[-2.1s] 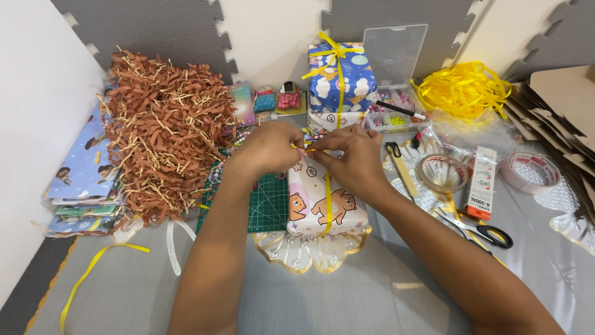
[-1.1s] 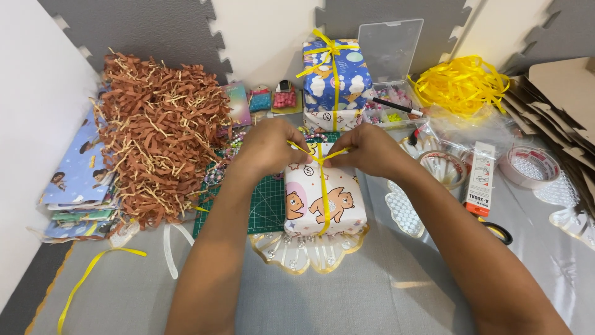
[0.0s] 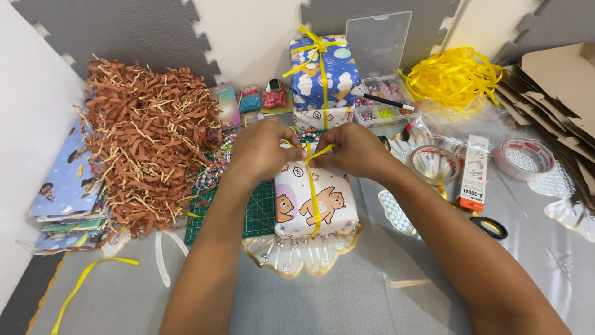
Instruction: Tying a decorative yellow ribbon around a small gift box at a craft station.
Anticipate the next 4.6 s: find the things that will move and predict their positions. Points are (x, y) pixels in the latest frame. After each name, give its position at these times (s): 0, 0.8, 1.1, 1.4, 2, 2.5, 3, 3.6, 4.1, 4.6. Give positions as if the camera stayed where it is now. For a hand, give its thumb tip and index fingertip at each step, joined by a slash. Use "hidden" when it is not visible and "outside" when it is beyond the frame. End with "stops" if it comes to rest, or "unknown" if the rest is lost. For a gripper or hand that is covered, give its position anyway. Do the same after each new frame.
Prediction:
left hand: (299, 151)/(298, 153) (300, 154)/(301, 161) (306, 155)/(304, 157) (293, 151)/(298, 156) (306, 159)/(308, 157) (310, 160)/(310, 156) (312, 162)/(310, 160) (305, 155)/(306, 160) (303, 159)/(305, 161) (308, 160)/(308, 155)
right hand: (315, 160)/(315, 153) (316, 163)/(316, 154) (342, 146)/(334, 158) (340, 146)/(334, 161) (322, 142)/(316, 146) (318, 147)/(313, 143) (320, 141)/(310, 132) (336, 159)/(330, 158) (339, 157)/(333, 151) (315, 149)/(314, 162)

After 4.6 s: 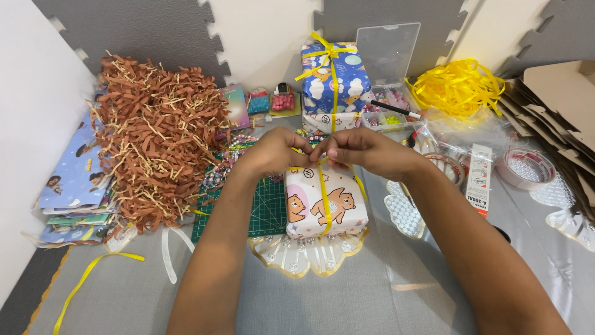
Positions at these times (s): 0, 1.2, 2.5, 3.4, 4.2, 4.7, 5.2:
left hand: (316, 163)/(316, 158) (312, 164)/(305, 162) (304, 158)/(298, 160) (319, 160)/(321, 151) (316, 157)/(315, 150) (309, 165)/(313, 157) (317, 161)/(316, 156)
right hand: (325, 152)/(324, 165) (324, 165)/(312, 164) (318, 156)/(323, 146) (319, 159)/(314, 152) (316, 152)/(310, 155) (322, 145)/(319, 156) (320, 150)/(320, 151)

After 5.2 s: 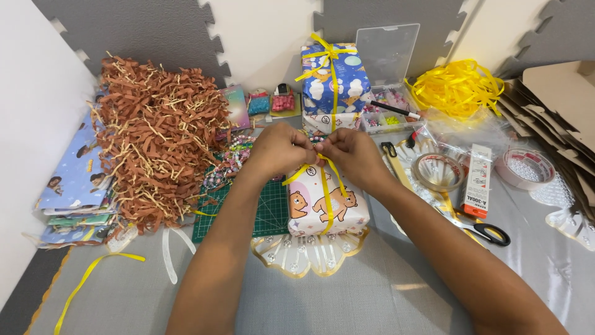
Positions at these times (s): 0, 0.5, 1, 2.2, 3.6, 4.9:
left hand: (317, 161)/(316, 156) (314, 161)/(314, 156) (314, 156)/(316, 151) (314, 160)/(320, 156) (306, 155)/(308, 153) (303, 153)/(302, 127)
right hand: (321, 149)/(320, 151) (320, 164)/(318, 155) (326, 159)/(321, 152) (321, 168)/(323, 159) (342, 175)/(343, 177) (339, 177)/(341, 172)

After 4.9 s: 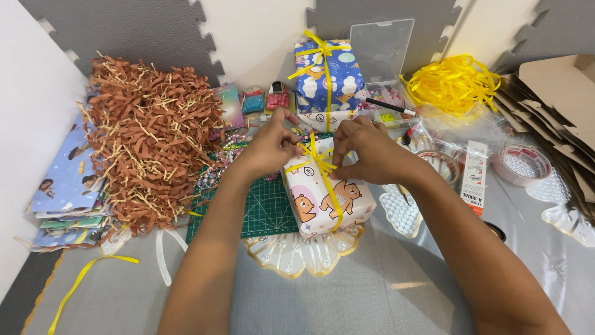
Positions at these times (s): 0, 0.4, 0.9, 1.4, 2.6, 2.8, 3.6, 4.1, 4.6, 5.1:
white bear-print gift box: (327, 187) (327, 187) (327, 187) (327, 187) (338, 159) (335, 172) (315, 217) (307, 240) (308, 240) (307, 219)
yellow ribbon of the bear-print gift: (317, 159) (318, 159) (317, 159) (318, 162) (339, 145) (338, 156) (313, 201) (301, 223) (300, 223) (302, 212)
left hand: (298, 151)/(297, 125) (296, 143)/(305, 144) (294, 147)/(301, 151) (293, 164)/(320, 170) (317, 134)/(284, 123) (327, 193)/(289, 162) (280, 207)/(253, 168) (272, 201)/(283, 184) (274, 203)/(278, 190) (313, 227)/(250, 181)
right hand: (336, 175)/(337, 169) (337, 174)/(338, 172) (336, 175)/(336, 174) (354, 149)/(350, 142) (323, 196)/(370, 124) (323, 213)/(351, 161) (339, 242)/(332, 198) (336, 258)/(324, 213) (334, 259)/(323, 216) (328, 256)/(336, 196)

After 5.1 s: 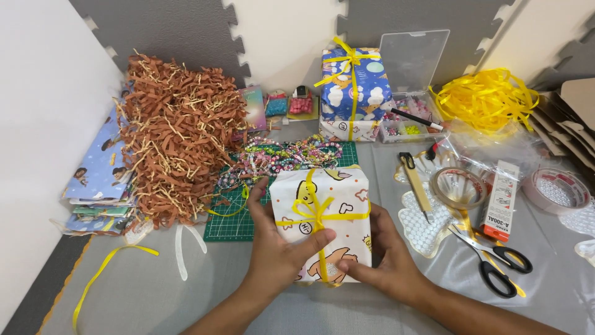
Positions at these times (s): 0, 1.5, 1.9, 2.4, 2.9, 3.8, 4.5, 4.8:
white bear-print gift box: (322, 224) (328, 230) (327, 231) (332, 233) (323, 214) (337, 203) (338, 216) (338, 210)
yellow ribbon of the bear-print gift: (318, 217) (323, 209) (321, 208) (327, 209) (320, 200) (337, 185) (334, 195) (335, 192)
left hand: (328, 233)/(269, 181) (300, 207)/(293, 185) (299, 205)/(295, 189) (304, 207)/(297, 191) (294, 208)/(274, 179) (286, 199)/(285, 177) (285, 198)/(286, 198) (285, 198)/(287, 189)
right hand: (340, 264)/(352, 204) (383, 211)/(385, 189) (378, 217)/(380, 210) (376, 214)/(382, 210) (368, 231)/(366, 189) (364, 234)/(350, 205) (369, 238)/(350, 214) (369, 236)/(353, 211)

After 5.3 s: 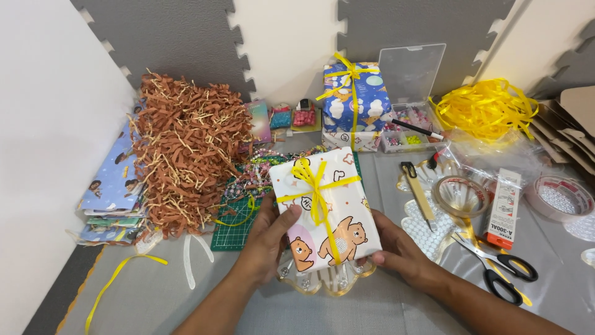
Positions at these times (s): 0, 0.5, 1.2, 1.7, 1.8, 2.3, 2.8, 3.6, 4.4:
white bear-print gift box: (325, 208) (320, 222) (321, 228) (319, 210) (321, 214) (332, 231) (326, 208) (340, 190) (366, 62)
yellow ribbon of the bear-print gift: (316, 191) (312, 204) (313, 209) (311, 190) (315, 193) (329, 206) (320, 192) (339, 171) (364, 34)
left hand: (298, 208)/(290, 191) (312, 223)/(262, 187) (272, 203)/(256, 173) (308, 221)/(280, 194) (310, 224)/(286, 193) (316, 237)/(310, 204) (317, 226)/(281, 189) (320, 223)/(314, 194) (323, 227)/(316, 209)
right hand: (372, 256)/(350, 214) (358, 265)/(347, 222) (364, 269)/(348, 227) (361, 252)/(371, 189) (369, 240)/(370, 189) (380, 218)/(381, 212) (384, 223)/(367, 200) (372, 225)/(362, 201) (392, 68)/(398, 80)

